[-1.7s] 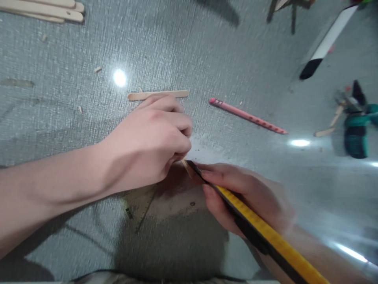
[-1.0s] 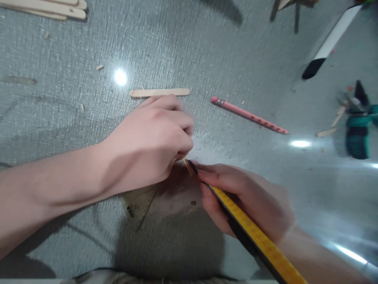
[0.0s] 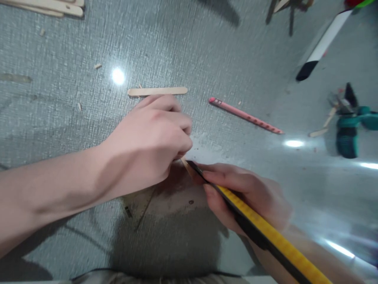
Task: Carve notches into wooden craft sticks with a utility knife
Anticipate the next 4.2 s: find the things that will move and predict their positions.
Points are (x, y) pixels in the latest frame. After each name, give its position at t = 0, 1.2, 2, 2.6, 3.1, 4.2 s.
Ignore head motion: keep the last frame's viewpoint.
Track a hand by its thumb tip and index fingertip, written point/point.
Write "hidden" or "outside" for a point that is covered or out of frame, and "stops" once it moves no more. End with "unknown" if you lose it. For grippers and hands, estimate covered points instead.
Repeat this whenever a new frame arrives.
yellow and black utility knife: (260, 227) (254, 230) (273, 230) (300, 216) (292, 226) (257, 227)
notched wooden craft stick: (184, 163) (191, 170) (193, 170) (178, 145) (188, 155) hidden
left hand: (180, 145)/(173, 159) (170, 167)/(173, 168) (176, 166)/(172, 167) (182, 178)/(176, 184) (180, 144)/(183, 146) unknown
right hand: (208, 185)/(200, 179) (207, 188)/(202, 185) (214, 184)/(211, 181) (233, 177)/(239, 164) (219, 177)/(219, 167) (209, 182)/(200, 177)

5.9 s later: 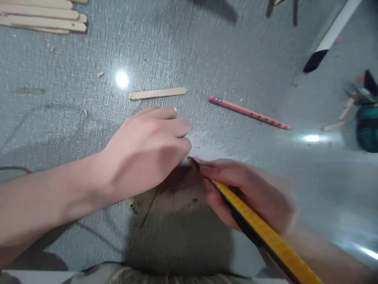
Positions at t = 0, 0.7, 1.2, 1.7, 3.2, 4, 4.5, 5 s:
yellow and black utility knife: (255, 226) (303, 218) (322, 225) (313, 217) (285, 209) hidden hidden (285, 241)
notched wooden craft stick: (189, 160) (190, 156) (194, 156) (194, 153) (187, 169) (184, 164) (182, 161) (193, 171)
left hand: (180, 144)/(172, 160) (181, 145)/(178, 151) (185, 147)/(180, 148) (186, 146)/(181, 150) (187, 149)/(180, 159) (195, 174)/(190, 168) (173, 164)/(172, 163) (184, 175)/(183, 176)
right hand: (207, 180)/(199, 176) (227, 174)/(230, 165) (235, 174)/(242, 166) (232, 172)/(238, 163) (217, 178)/(219, 171) unknown

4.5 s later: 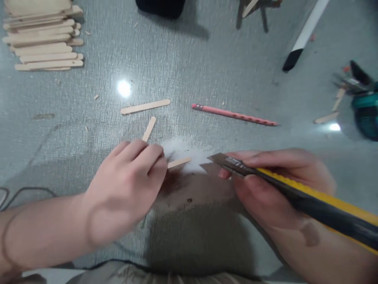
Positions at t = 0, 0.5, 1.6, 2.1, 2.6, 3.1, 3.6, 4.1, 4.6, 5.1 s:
yellow and black utility knife: hidden (257, 231) (238, 222) (239, 223) (244, 222) (239, 223) (231, 222) (249, 222) (275, 213) (263, 216)
notched wooden craft stick: (172, 164) (181, 172) (184, 163) (184, 163) (183, 160) (185, 159) (186, 159) (185, 158) (187, 158) (175, 167)
left hand: (164, 168)/(164, 167) (173, 177)/(174, 178) (176, 181)/(177, 175) (174, 181)/(176, 175) (173, 173)/(172, 172) (178, 176)/(176, 172) (182, 172)/(173, 180) (178, 171)/(172, 176) (179, 163)/(194, 154) (170, 181)/(195, 151)

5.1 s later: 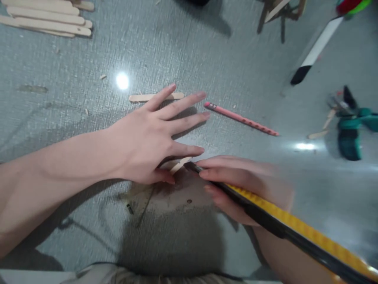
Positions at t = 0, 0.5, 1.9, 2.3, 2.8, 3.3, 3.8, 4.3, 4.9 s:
yellow and black utility knife: (281, 223) (270, 219) (240, 225) (245, 225) (254, 226) (263, 228) (256, 226) (251, 229) (256, 228)
left hand: (170, 179)/(201, 151) (172, 178)/(204, 151) (177, 171)/(202, 152) (179, 173)/(202, 151) stops
right hand: (210, 179)/(202, 180) (207, 176)/(197, 174) (201, 182)/(192, 184) (201, 180)/(194, 182) unknown

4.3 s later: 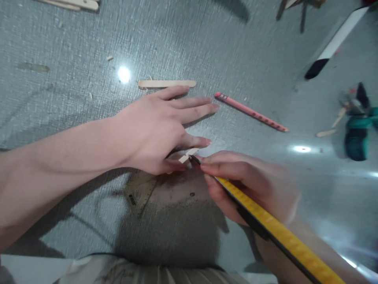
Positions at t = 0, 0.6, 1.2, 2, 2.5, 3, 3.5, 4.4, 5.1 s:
yellow and black utility knife: (263, 221) (268, 219) (266, 224) (269, 225) (264, 223) (253, 227) (268, 222) (266, 223) (262, 227)
right hand: (209, 175)/(197, 174) (208, 173)/(200, 171) (208, 176)/(198, 174) (206, 179)/(203, 172) (203, 177)/(201, 176) (205, 180)/(195, 182) (206, 176)/(201, 175) (206, 176)/(197, 173) (206, 179)/(199, 177)

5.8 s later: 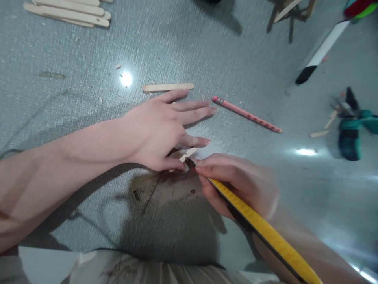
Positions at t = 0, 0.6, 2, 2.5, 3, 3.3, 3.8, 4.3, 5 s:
yellow and black utility knife: (255, 222) (257, 219) (322, 200) (314, 195) (305, 191) (295, 198) (284, 204) (281, 200) (275, 197)
notched wooden craft stick: (184, 157) (184, 157) (190, 150) (193, 157) (199, 154) (197, 151) (191, 149) (188, 152) (188, 152)
left hand: (185, 165)/(206, 143) (182, 166)/(207, 144) (178, 158)/(179, 157) (182, 158)/(181, 161) (185, 154)/(188, 156) (186, 150)/(188, 151) (183, 160)/(168, 169) (190, 161)/(200, 142) (188, 161)/(200, 142)
right hand: (204, 176)/(196, 177) (204, 173)/(196, 174) (245, 166)/(249, 153) unknown

